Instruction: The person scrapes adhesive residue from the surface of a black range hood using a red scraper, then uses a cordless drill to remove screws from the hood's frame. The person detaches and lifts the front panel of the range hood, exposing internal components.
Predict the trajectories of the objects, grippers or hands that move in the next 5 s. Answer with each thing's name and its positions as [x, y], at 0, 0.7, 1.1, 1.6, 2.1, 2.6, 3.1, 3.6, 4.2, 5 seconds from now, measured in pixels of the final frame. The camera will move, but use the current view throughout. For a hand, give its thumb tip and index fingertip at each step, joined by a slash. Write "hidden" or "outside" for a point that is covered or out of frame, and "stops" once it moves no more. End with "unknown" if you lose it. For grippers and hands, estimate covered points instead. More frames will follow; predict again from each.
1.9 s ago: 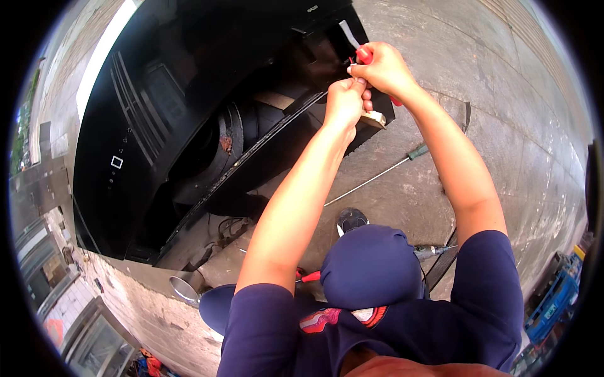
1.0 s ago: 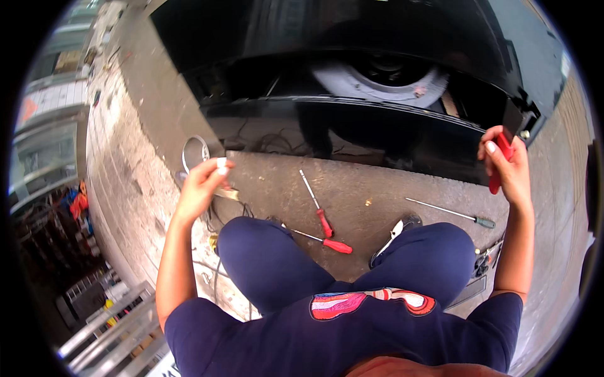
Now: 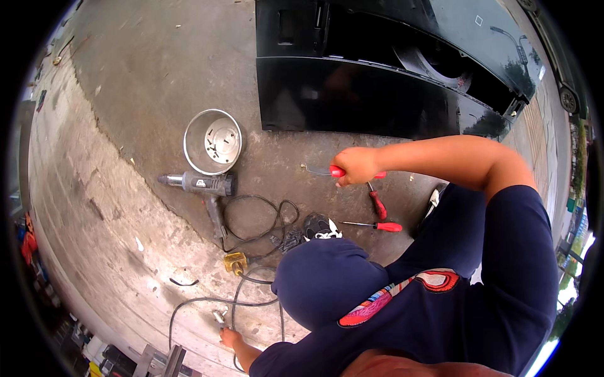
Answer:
red-handled scraper: [340, 172] [335, 192] stops
black and blue cordless drill: [482, 238] [482, 238] [482, 238] [482, 238] [496, 237] [510, 236] [525, 235] hidden hidden hidden
left hand: [229, 332]/[227, 330] [288, 199]/[297, 186] [406, 162]/[419, 155] [409, 153]/[416, 147] [420, 171]/[426, 160] [419, 226]/[420, 219] [417, 234]/[418, 220] outside outside unknown
right hand: [339, 188]/[341, 177] [409, 159]/[406, 152] [481, 199]/[484, 193] [455, 256]/[460, 259] [437, 247]/[432, 251] [477, 240]/[472, 245] [518, 249]/[513, 251] [567, 286]/[565, 282] unknown

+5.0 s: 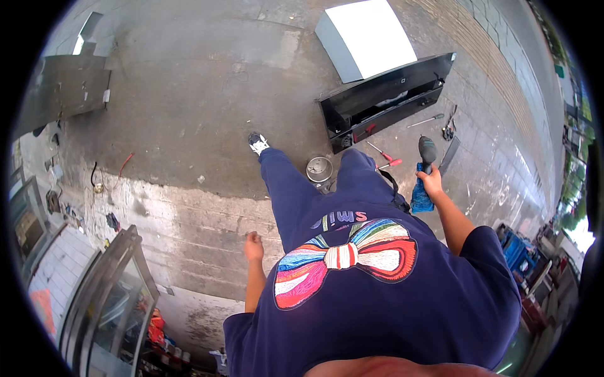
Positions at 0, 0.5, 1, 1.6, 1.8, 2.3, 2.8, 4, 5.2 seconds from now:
black and blue cordless drill: [428, 156] [375, 96] [259, 15] [280, 54] [284, 56] [287, 56] [302, 49] [294, 48] [293, 48]
left hand: [257, 239]/[255, 235] [276, 118]/[286, 78] [266, 21]/[271, 17] [275, 58]/[279, 59] [279, 60]/[283, 62] [279, 61]/[285, 63] [300, 49]/[300, 53] [293, 47]/[293, 56] [292, 47]/[293, 55]
right hand: [418, 176]/[422, 171] [340, 112]/[365, 104] [268, 39]/[286, 30] [314, 62]/[307, 61] [316, 65]/[309, 65] [318, 65]/[311, 65] [340, 106]/[345, 110] [330, 102]/[327, 97] [325, 87]/[325, 86]

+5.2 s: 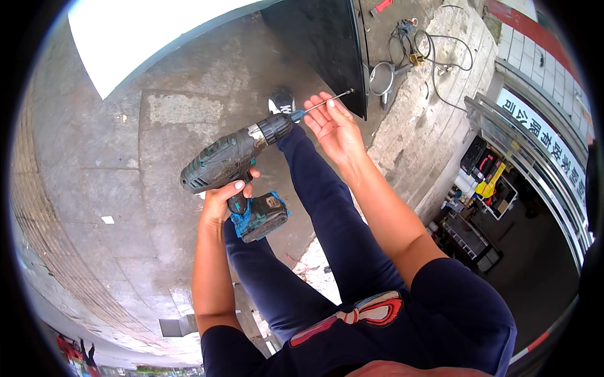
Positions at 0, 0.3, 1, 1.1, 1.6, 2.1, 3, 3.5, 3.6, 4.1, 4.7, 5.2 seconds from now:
black and blue cordless drill: [226, 160] [228, 156] [227, 153] [226, 152] [222, 152] [207, 175] [126, 81] [155, 41] [155, 41] [153, 37] [151, 38] [148, 29]
left hand: [243, 183]/[247, 162] [244, 178]/[248, 159] [241, 173]/[248, 157] [239, 172]/[247, 155] [234, 175]/[243, 158] [214, 199]/[226, 181] [138, 103]/[161, 77] [159, 57]/[182, 48] [160, 55]/[182, 45] [156, 52]/[180, 42] [154, 52]/[178, 43] [152, 40]/[177, 37]
right hand: [331, 101]/[321, 94] [331, 100]/[322, 94] [335, 98]/[323, 93] [339, 102]/[326, 97] [355, 99]/[343, 94] [355, 91]/[349, 90] outside outside outside outside outside outside

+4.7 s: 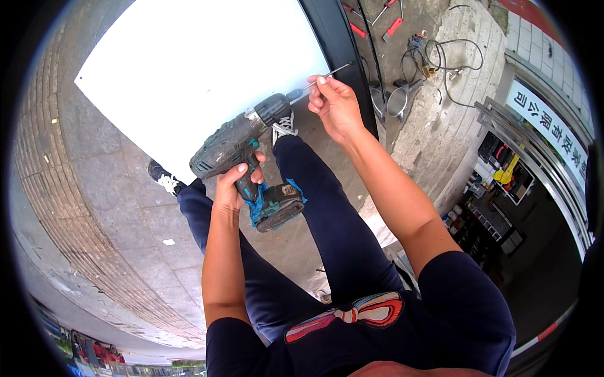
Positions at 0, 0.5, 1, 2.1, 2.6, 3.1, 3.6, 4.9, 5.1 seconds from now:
black and blue cordless drill: [231, 146] [229, 143] [227, 143] [206, 155] [147, 86] [190, 16] [192, 17] [188, 8] [186, 12]
left hand: [244, 166]/[253, 146] [243, 162]/[253, 145] [237, 164]/[250, 149] [212, 183]/[226, 164] [159, 126]/[182, 93] [199, 32]/[212, 22] [200, 28]/[220, 23] [199, 17]/[217, 19] [196, 22]/[215, 20]
right hand: [319, 78]/[309, 82] [367, 62]/[364, 53] [366, 63]/[364, 56] [355, 58]/[351, 60] outside outside outside outside outside

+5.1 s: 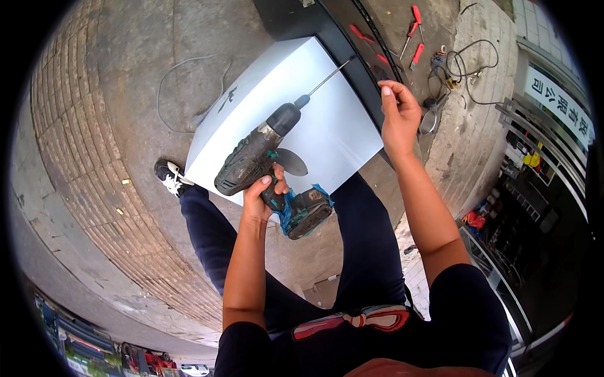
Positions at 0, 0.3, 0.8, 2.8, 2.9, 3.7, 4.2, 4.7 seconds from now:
black and blue cordless drill: [250, 158] [252, 156] [233, 174] [129, 72] [126, 72] [124, 66] [128, 67] [110, 99]
left hand: [268, 178]/[275, 158] [266, 176]/[276, 156] [252, 194]/[257, 171] [150, 89]/[165, 71] [148, 89]/[163, 71] [141, 86]/[160, 75] [142, 89]/[160, 71] [123, 124]/[140, 101]
right hand: [380, 88]/[375, 83] [361, 63]/[347, 58] [358, 58]/[355, 58] outside outside outside outside outside

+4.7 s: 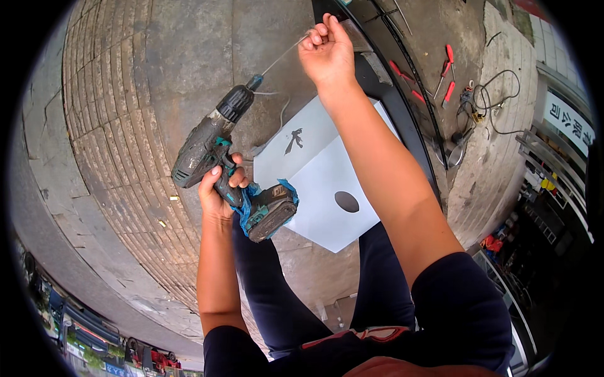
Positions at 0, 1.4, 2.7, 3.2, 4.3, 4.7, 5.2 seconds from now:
black and blue cordless drill: [206, 146] [370, 305] [414, 186] [413, 181] stops
gray work gloves: hidden [464, 94] [464, 94] [464, 94] [458, 203] [454, 230] [436, 220]
left hand: [215, 169]/[228, 146] [408, 328]/[406, 309] [429, 199]/[429, 187] [467, 160]/[469, 153] [472, 205]/[475, 201] [462, 239]/[458, 233] [433, 252]/[430, 250]
right hand: [331, 19]/[324, 19] [458, 251]/[456, 251] [460, 160]/[455, 157] [469, 188]/[465, 184] [464, 195]/[460, 191] [465, 236]/[462, 226] [455, 194]/[453, 183]

